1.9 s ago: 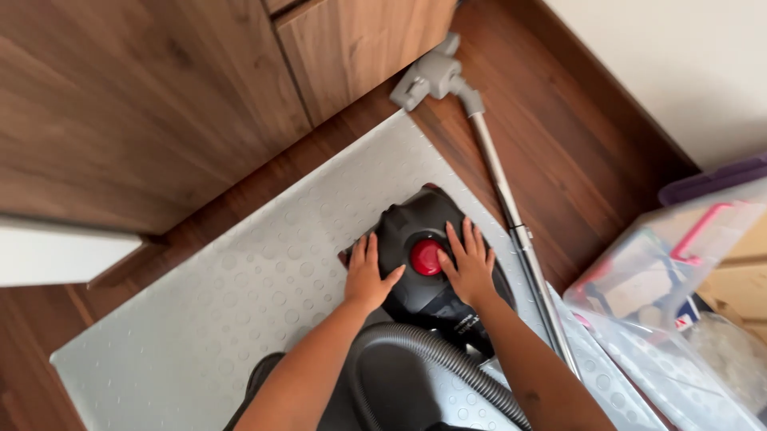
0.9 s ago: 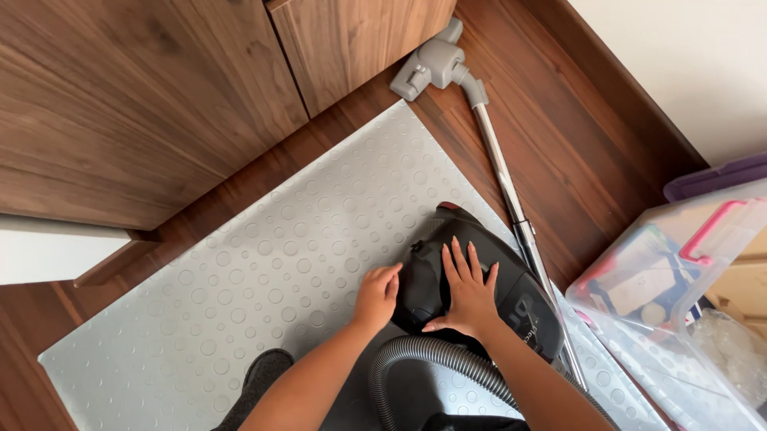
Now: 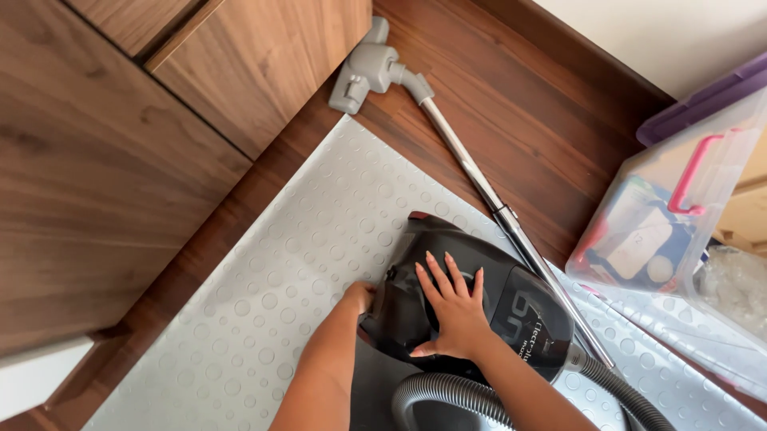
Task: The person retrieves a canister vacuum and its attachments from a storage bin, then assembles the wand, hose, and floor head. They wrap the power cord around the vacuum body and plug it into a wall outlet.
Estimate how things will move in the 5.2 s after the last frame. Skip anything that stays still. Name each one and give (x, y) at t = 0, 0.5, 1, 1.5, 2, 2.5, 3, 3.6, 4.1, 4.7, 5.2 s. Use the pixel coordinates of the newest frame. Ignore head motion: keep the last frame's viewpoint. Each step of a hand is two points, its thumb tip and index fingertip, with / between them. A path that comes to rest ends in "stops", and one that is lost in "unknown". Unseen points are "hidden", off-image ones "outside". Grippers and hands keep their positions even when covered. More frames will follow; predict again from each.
black canister vacuum cleaner: (467, 299) (456, 300) (441, 296) (445, 303) (457, 313) (456, 310) (456, 310) (446, 332) outside hidden hidden
black power cord with plug: hidden (371, 313) (391, 299) (380, 294) (368, 274) (367, 286) (376, 271) (349, 243) (440, 229) (382, 345) outside
left hand: (372, 297)/(382, 292) (377, 301)/(383, 301) (392, 300)/(394, 294) (381, 295)/(379, 291) (362, 268)/(356, 263) (376, 251)/(372, 248) (379, 310)/(366, 263) (362, 233)/(367, 249) (514, 219)/(448, 253) (413, 416)/(394, 367) outside/(308, 396)
right hand: (412, 359)/(418, 266) (398, 338)/(412, 263) (381, 327)/(398, 252) (375, 330)/(389, 253) (381, 332)/(395, 256) (368, 303)/(377, 259) (368, 276)/(376, 267) (375, 346)/(393, 257) (351, 336)/(394, 254) (349, 366)/(352, 340) outside/(337, 430)

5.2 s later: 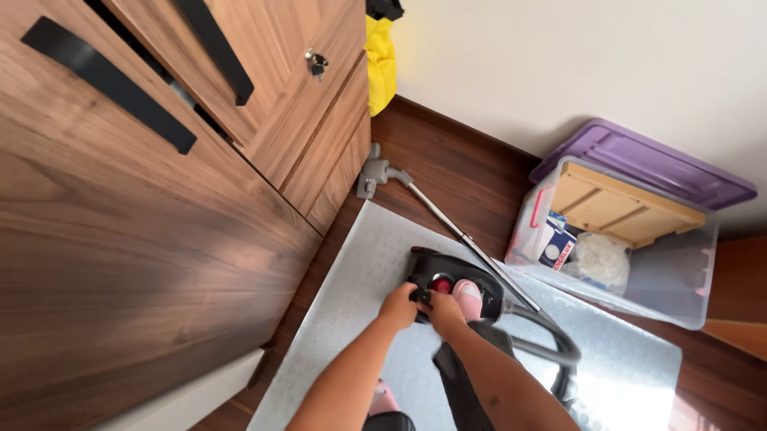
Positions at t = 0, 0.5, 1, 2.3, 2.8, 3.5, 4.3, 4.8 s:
black power cord with plug: (421, 296) (429, 200) (438, 101) (447, 179) (463, 271) (401, 268) (396, 226) (510, 262)
left hand: (418, 300)/(418, 283) (430, 239)/(422, 222) (418, 133)/(427, 178) (433, 176)/(438, 241) (411, 201)/(486, 242) (382, 192)/(423, 233) (380, 215)/(385, 267) (405, 126)/(521, 152)
right hand: (416, 303)/(424, 300) (412, 158)/(422, 163) (528, 63)/(592, 16) (413, 309)/(414, 267) (526, 141)/(472, 191) (405, 301)/(408, 327) (421, 255)/(412, 249) (614, 49)/(525, 165)

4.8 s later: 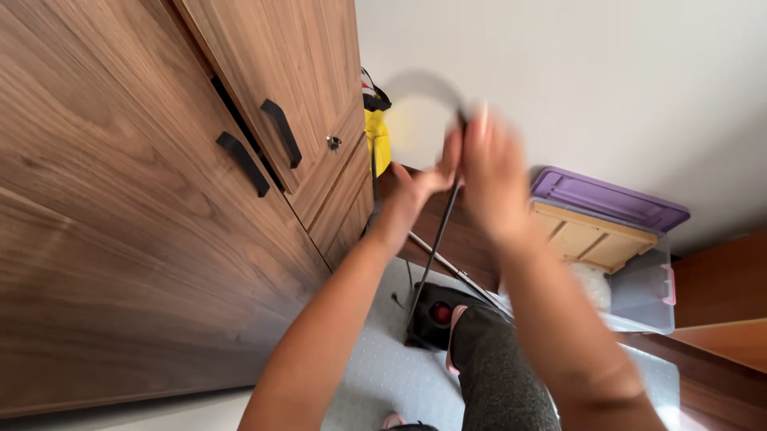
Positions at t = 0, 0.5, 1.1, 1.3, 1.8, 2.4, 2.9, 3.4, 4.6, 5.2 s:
black power cord with plug: (451, 204) (416, 258) (436, 219) (422, 217) (430, 230) (410, 288) (431, 204) (395, 291) (413, 275) (430, 196)
left hand: (405, 160)/(465, 170) (405, 179)/(420, 218) (422, 234)/(430, 266) (408, 223)/(409, 257) (400, 237)/(441, 259) (403, 239)/(403, 271) (410, 224)/(418, 262) (382, 214)/(420, 232) (407, 276)/(411, 309) (411, 221)/(426, 266)
right hand: (466, 127)/(451, 167) (436, 247)/(413, 262) (457, 154)/(436, 180) (451, 212)/(430, 213) (430, 185)/(417, 212) (409, 306)/(417, 319) (454, 149)/(428, 169) (404, 231)/(399, 256) (424, 232)/(412, 258) (406, 312)/(406, 303)

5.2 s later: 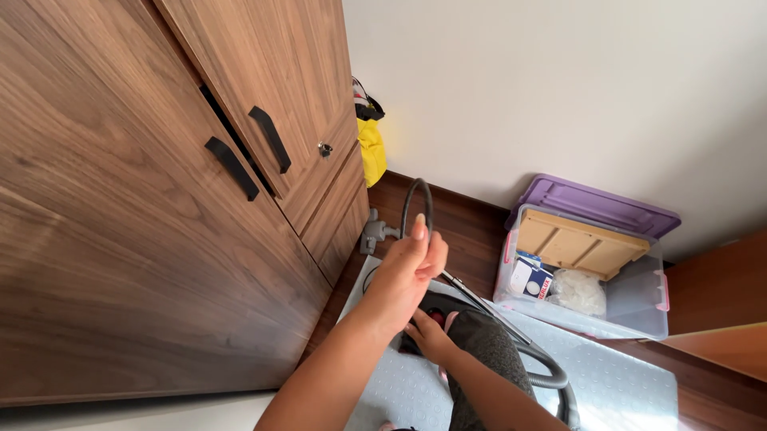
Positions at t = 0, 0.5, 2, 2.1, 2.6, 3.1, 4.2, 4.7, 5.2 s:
black power cord with plug: (425, 204) (403, 248) (374, 290) (373, 290) (365, 293) (379, 304) (348, 363) (348, 359) (382, 327)
left hand: (403, 225)/(418, 270) (401, 271)/(397, 281) (363, 265)/(372, 294) (363, 266)/(371, 298) (350, 275)/(358, 303) (371, 283)/(366, 313) (283, 354)/(284, 388) (295, 352)/(295, 387) (388, 340)/(392, 372)
right hand: (403, 321)/(403, 312) (403, 245)/(397, 273) (367, 307)/(371, 316) (365, 309)/(371, 316) (357, 317)/(353, 311) (401, 323)/(400, 309) (419, 333)/(419, 329) (402, 331)/(401, 328) (405, 294)/(373, 324)

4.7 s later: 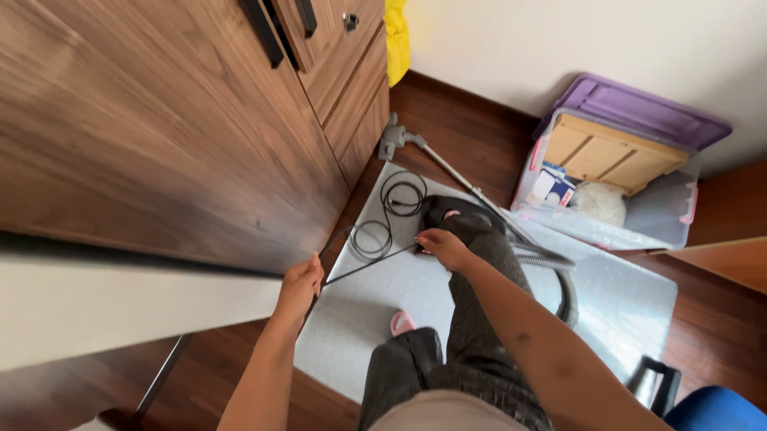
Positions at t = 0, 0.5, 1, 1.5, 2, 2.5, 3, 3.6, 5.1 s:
black power cord with plug: (366, 265) (405, 229) (426, 197) (480, 149) (494, 145) (470, 180) (465, 206) (490, 237) outside
left hand: (315, 254)/(316, 285) (412, 240)/(415, 272) (412, 141)/(445, 151) (397, 213)/(396, 221) (468, 158)/(480, 166) (412, 212)/(422, 207) (386, 239)/(392, 267) (416, 222)/(424, 227) outside
right hand: (417, 242)/(416, 240) (429, 197)/(394, 228) (428, 233)/(410, 235) (579, 78)/(569, 88) (531, 98)/(527, 104) (529, 106)/(523, 112) (511, 155)/(509, 159) (635, 240)/(625, 247) outside

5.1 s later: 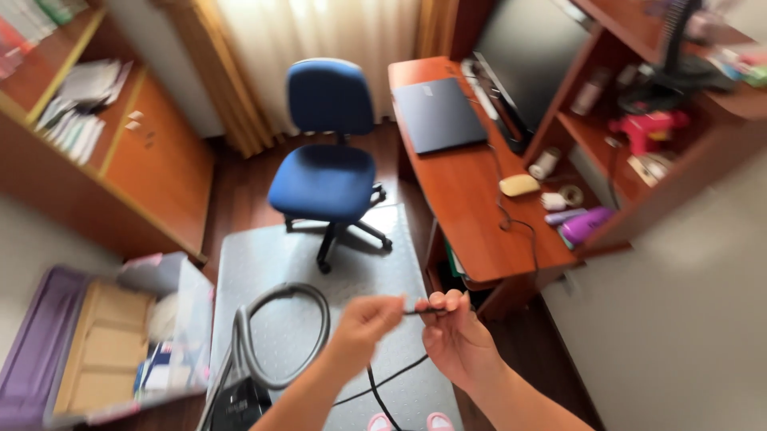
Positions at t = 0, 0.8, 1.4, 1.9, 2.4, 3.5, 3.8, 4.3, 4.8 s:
black power cord with plug: (413, 311) (475, 311) (582, 354) (598, 389) (590, 402) (584, 404) (563, 396) (543, 419) (502, 396)
left hand: (398, 301)/(386, 324) (402, 249)/(386, 270) (471, 281)/(476, 291) (526, 335)/(514, 349) (500, 364)/(505, 359) outside (550, 422)/outside outside outside
right hand: (464, 299)/(448, 310) (588, 376)/(586, 380) outside outside outside (585, 386)/(571, 385) (569, 393)/(557, 385) (540, 412)/(531, 417) (500, 383)/(491, 396)

